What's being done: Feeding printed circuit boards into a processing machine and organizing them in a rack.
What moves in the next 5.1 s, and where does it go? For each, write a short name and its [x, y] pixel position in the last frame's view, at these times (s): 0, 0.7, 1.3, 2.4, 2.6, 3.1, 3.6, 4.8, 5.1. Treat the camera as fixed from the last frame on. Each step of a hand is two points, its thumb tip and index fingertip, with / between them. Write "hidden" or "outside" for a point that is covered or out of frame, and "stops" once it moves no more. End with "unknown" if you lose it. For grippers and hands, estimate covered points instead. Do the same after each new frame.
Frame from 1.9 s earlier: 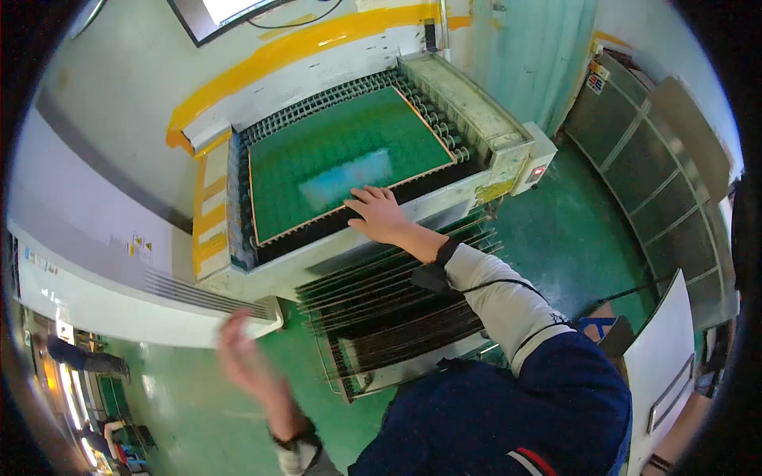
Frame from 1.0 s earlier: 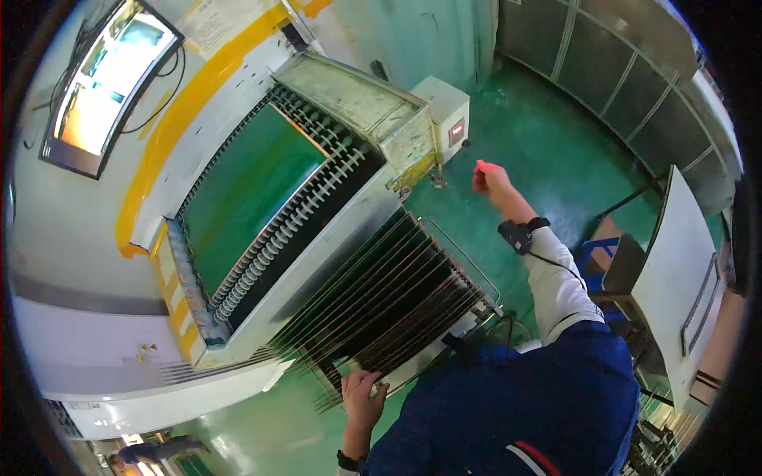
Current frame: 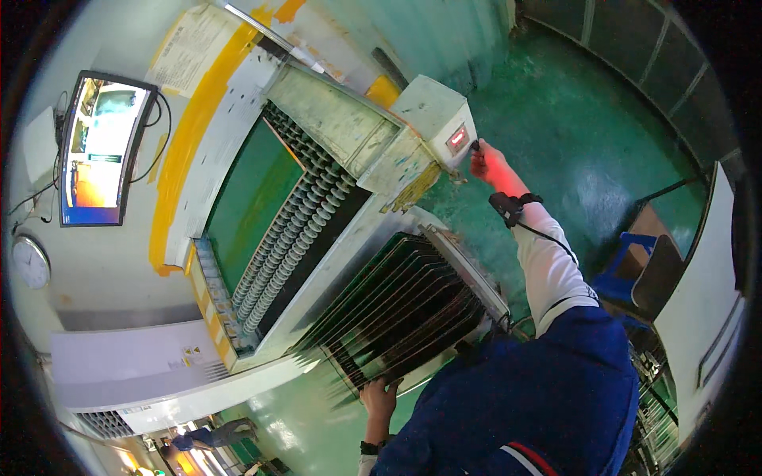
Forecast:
green circuit board: [419, 345] [425, 358] [399, 380] [266, 315] [277, 291] [268, 271] [280, 243] [294, 224] [294, 224]
left hand: [395, 383]/[388, 381] [393, 389]/[393, 385] [335, 422]/[333, 415] [273, 390]/[273, 373] [294, 371]/[297, 359] [300, 339]/[305, 335] [294, 315]/[300, 312] [374, 350]/[354, 339] [385, 351]/[360, 339]

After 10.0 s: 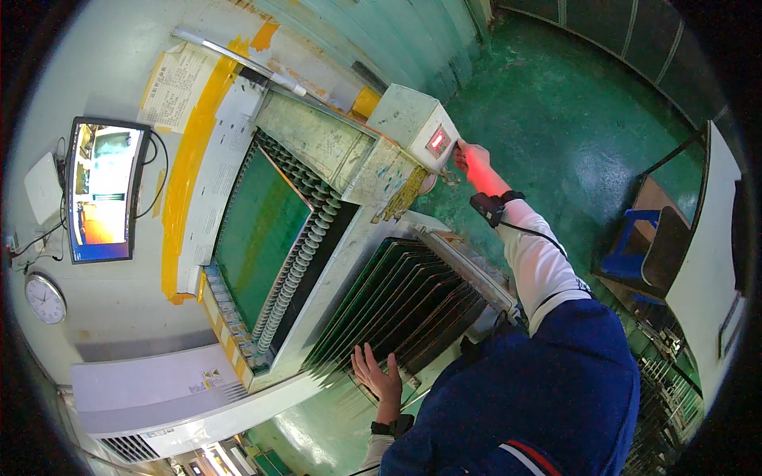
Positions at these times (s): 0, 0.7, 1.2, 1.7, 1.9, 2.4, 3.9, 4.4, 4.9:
green circuit board: hidden hidden hidden hidden hidden [393, 396] [413, 375] [411, 371] [404, 371]
right hand: [458, 139]/[458, 147] [458, 139]/[458, 147] [459, 139]/[459, 146] [464, 152]/[463, 159] [450, 162]/[453, 172] [402, 370]/[400, 368] [418, 353]/[412, 344] [416, 349]/[409, 341] [411, 346]/[405, 337]

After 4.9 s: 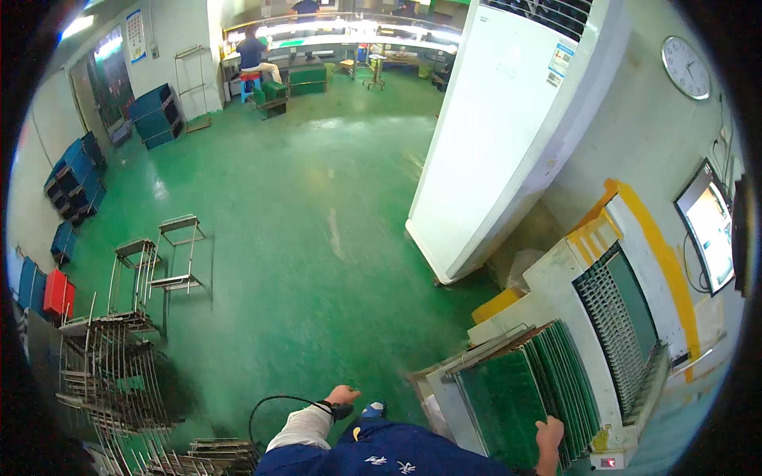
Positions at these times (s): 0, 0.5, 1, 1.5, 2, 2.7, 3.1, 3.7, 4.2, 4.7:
green circuit board: [505, 405] [553, 399] [632, 365] [632, 367] [636, 352] [641, 346] [643, 344] [646, 344] [661, 353] [661, 353]
left hand: [361, 393]/[352, 397] [376, 397]/[369, 395] [373, 391]/[367, 397] [387, 390]/[381, 392] [383, 394]/[376, 396] [389, 400]/[381, 400] [385, 396]/[380, 399] [385, 398]/[379, 403] [387, 395]/[381, 396] [386, 394]/[380, 395]
right hand: [536, 426]/[545, 425] [601, 430]/[610, 422] [613, 431]/[613, 428] [597, 401]/[594, 404] [594, 376]/[589, 377] [599, 371]/[594, 370] [598, 370]/[591, 372] [597, 371]/[588, 369] [570, 398]/[562, 399] [523, 425]/[525, 423]

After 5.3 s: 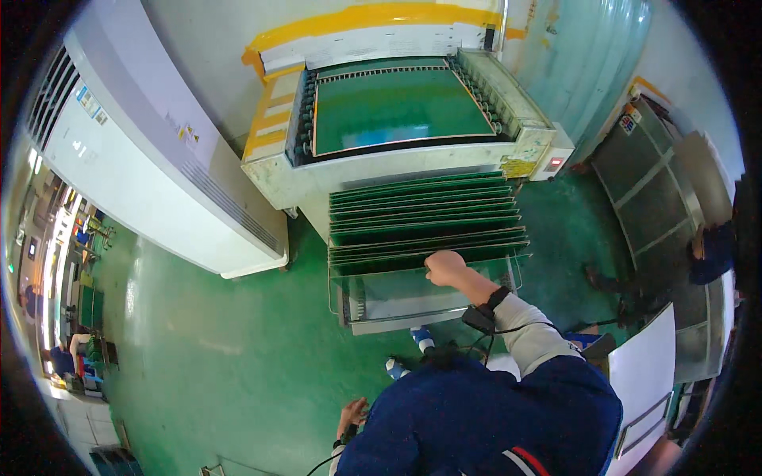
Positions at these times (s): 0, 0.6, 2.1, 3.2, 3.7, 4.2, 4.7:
left hand: [363, 400]/[363, 400] [349, 388]/[352, 390] [343, 387]/[347, 386] [349, 383]/[353, 382] [348, 383]/[348, 382] [357, 384]/[358, 385] [353, 386]/[354, 389]
right hand: [429, 275]/[433, 271] [432, 275]/[434, 273] [430, 271]/[433, 268] [431, 267]/[436, 268] [431, 267]/[435, 269] [426, 267]/[437, 257] [429, 268]/[434, 251]

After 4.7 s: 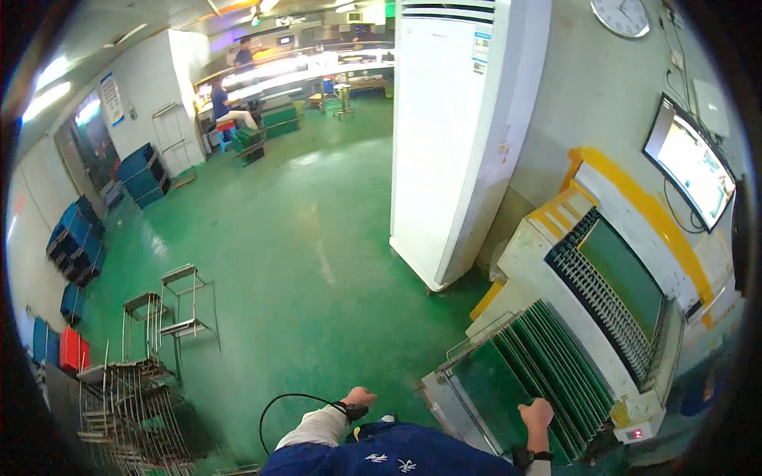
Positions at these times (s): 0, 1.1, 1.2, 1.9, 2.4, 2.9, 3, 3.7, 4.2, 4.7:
left hand: [375, 397]/[370, 399] [367, 399]/[362, 403] [367, 399]/[362, 403] [355, 401]/[353, 404] [356, 402]/[354, 405] [362, 421]/[364, 417] [366, 422]/[367, 420] [346, 432]/[354, 431] [349, 426]/[355, 428] [348, 426]/[353, 427]

